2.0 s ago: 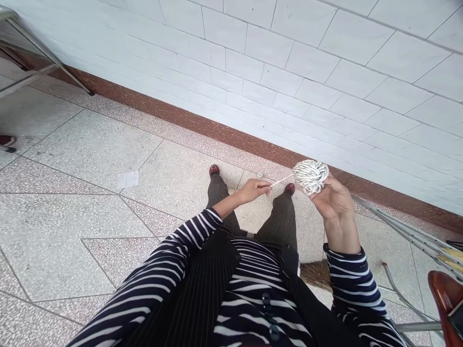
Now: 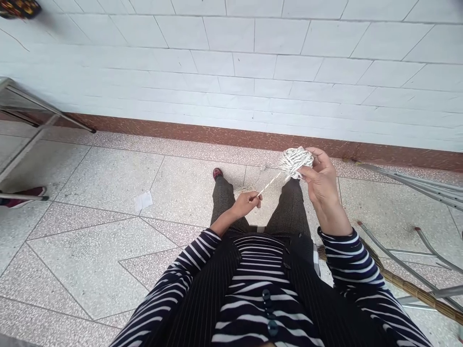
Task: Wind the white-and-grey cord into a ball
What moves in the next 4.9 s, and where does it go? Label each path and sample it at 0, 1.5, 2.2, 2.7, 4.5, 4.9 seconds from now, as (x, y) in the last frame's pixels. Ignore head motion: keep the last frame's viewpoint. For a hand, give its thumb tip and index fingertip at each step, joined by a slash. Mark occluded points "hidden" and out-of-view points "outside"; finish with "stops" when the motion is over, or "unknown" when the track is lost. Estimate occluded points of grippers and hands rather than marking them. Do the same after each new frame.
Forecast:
white-and-grey cord ball: (297, 162) (267, 216) (289, 216) (355, 214) hidden (347, 169)
left hand: (258, 200)/(262, 202) (263, 204)/(261, 211) (262, 204)/(263, 208) (250, 180)/(251, 182) (233, 174)/(238, 175) (246, 171)/(250, 165)
right hand: (297, 168)/(306, 151) (270, 220)/(266, 202) (294, 230)/(293, 203) (366, 233)/(372, 199) unknown

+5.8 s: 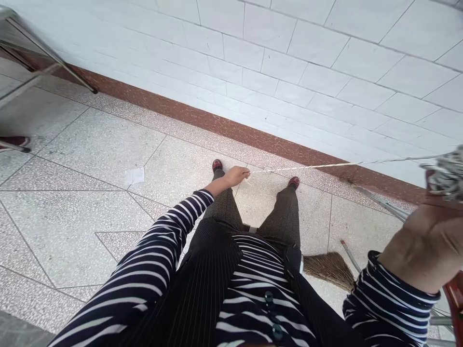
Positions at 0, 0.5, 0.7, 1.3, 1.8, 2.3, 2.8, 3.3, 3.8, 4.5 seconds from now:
white-and-grey cord ball: hidden hidden hidden (335, 165) (309, 177) (350, 193) (291, 201) (325, 188) (285, 180) (279, 204)
left hand: (249, 174)/(248, 180) (240, 160)/(241, 164) (244, 159)/(245, 165) (270, 170)/(277, 163) (282, 175)/(280, 185) (262, 181)/(261, 188) (286, 187)/(295, 187) (275, 195)/(276, 204) (271, 204)/(268, 212) (267, 188)/(270, 190)

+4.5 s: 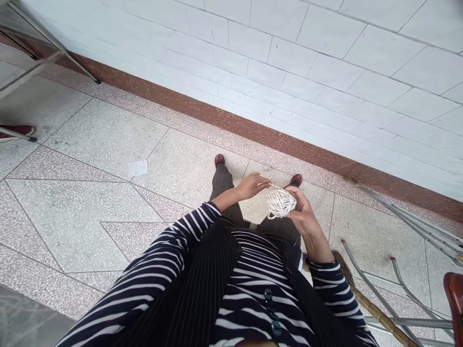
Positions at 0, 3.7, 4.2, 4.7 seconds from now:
white-and-grey cord ball: (281, 202) hidden hidden (390, 164)
left hand: (270, 185)/(272, 187) (243, 166)/(244, 169) (230, 158)/(231, 160) (258, 161)/(262, 162)

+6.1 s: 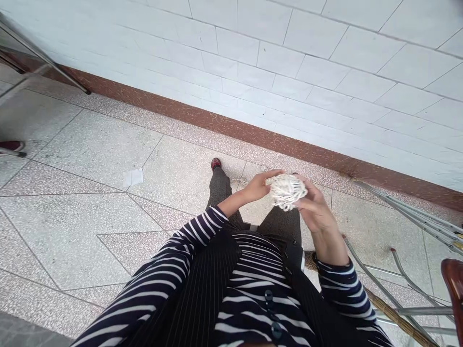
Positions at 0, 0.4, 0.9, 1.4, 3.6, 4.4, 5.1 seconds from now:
white-and-grey cord ball: (288, 191) (267, 225) (274, 225) (341, 208) outside (329, 189) (320, 184)
left hand: (279, 186)/(284, 175) (261, 214)/(266, 215) (252, 216)/(256, 221) (246, 205)/(250, 209) (263, 150)/(268, 154) (279, 180)/(284, 172) (268, 192)/(269, 199)
right hand: (291, 200)/(294, 178) (274, 232)/(271, 210) (283, 236)/(276, 213) (346, 218)/(348, 200) outside (333, 202)/(339, 184) (321, 193)/(326, 176)

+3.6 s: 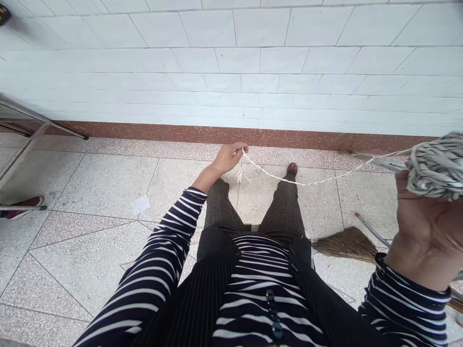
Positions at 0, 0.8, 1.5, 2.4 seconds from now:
white-and-grey cord ball: (438, 168) (304, 175) (295, 171) (263, 202)
left hand: (240, 151)/(247, 153) (264, 176)/(269, 166) (257, 190)/(260, 196) (259, 191)/(262, 192)
right hand: (457, 191)/outside (308, 187)/(312, 167) (297, 181)/(300, 163) (267, 209)/(264, 191)

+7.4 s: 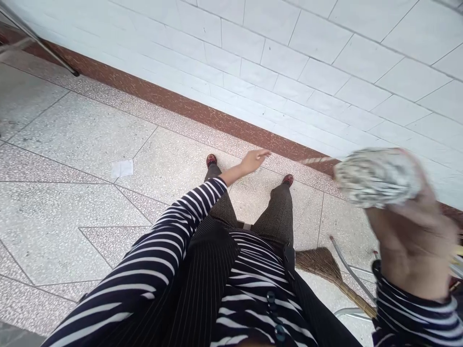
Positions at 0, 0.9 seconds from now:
white-and-grey cord ball: (378, 178) (284, 210)
left hand: (267, 155)/(273, 153) (272, 185)/(274, 187)
right hand: (356, 196)/(364, 154) (293, 218)/(282, 194)

